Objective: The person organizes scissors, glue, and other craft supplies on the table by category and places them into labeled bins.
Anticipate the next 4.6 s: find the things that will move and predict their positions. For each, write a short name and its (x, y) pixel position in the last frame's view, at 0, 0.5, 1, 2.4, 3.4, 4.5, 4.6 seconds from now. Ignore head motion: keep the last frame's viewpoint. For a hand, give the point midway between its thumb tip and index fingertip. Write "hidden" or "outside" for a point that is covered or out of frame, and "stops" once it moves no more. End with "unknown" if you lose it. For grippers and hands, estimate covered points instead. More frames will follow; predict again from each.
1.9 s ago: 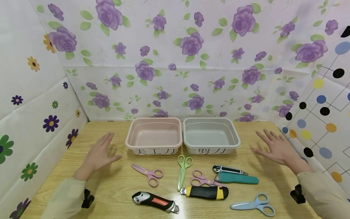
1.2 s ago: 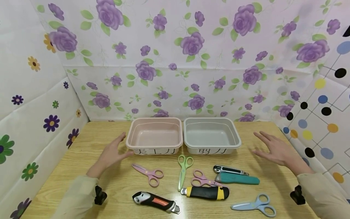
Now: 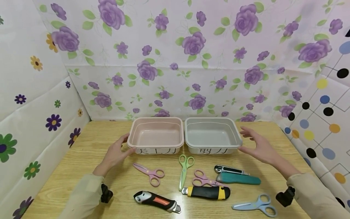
right hand: (236, 136) (217, 140) (202, 146) (166, 166) (158, 170) (153, 177) (153, 177)

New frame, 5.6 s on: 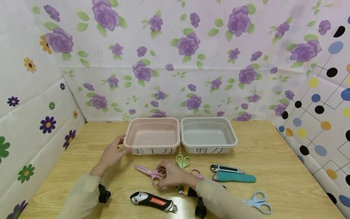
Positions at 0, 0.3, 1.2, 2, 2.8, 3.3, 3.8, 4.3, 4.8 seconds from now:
pink scissors: (151, 173) (152, 174) (153, 172) (156, 155) (160, 143) (158, 139) (159, 136) stops
right hand: (155, 176) (156, 175) (158, 173) (161, 158) (163, 145) (161, 140) (162, 136) (160, 133) (159, 133)

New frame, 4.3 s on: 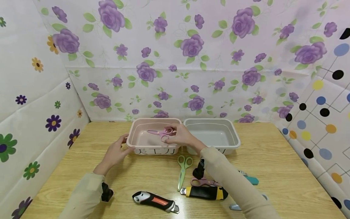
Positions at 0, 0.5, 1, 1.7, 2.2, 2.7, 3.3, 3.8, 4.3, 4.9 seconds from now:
pink scissors: (161, 133) (161, 135) (163, 137) (163, 138) (161, 142) stops
right hand: (163, 133) (162, 134) (162, 135) (162, 135) (162, 131) (161, 131) (162, 134) (169, 138) (177, 147) (187, 162)

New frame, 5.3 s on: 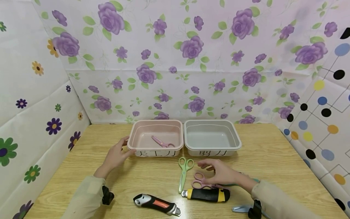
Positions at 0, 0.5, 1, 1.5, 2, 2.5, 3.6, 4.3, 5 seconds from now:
pink scissors: (206, 183) (206, 183) (206, 183) (206, 182) (205, 182) (201, 180) (193, 166) (189, 163) (185, 152)
right hand: (196, 170) (201, 176) (202, 180) (202, 181) (202, 180) (198, 179) (191, 165) (188, 162) (183, 152)

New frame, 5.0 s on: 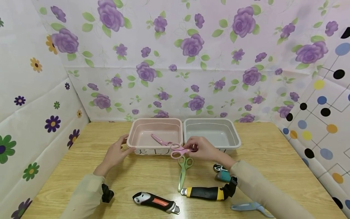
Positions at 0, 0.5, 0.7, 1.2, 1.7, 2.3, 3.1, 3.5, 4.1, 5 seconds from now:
pink scissors: (185, 151) (181, 144) (178, 142) (172, 139) (167, 136) (163, 137) (158, 138) (158, 144) stops
right hand: (183, 150) (181, 143) (178, 142) (172, 138) (167, 136) (163, 136) (158, 137) (157, 135) (163, 133) (172, 144)

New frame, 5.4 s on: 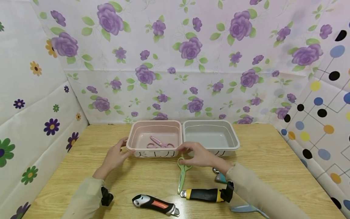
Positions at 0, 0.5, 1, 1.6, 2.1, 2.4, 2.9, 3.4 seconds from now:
right hand: (176, 155) (182, 164) (183, 165) (183, 164) (184, 169) (185, 169) (185, 166) (182, 166)

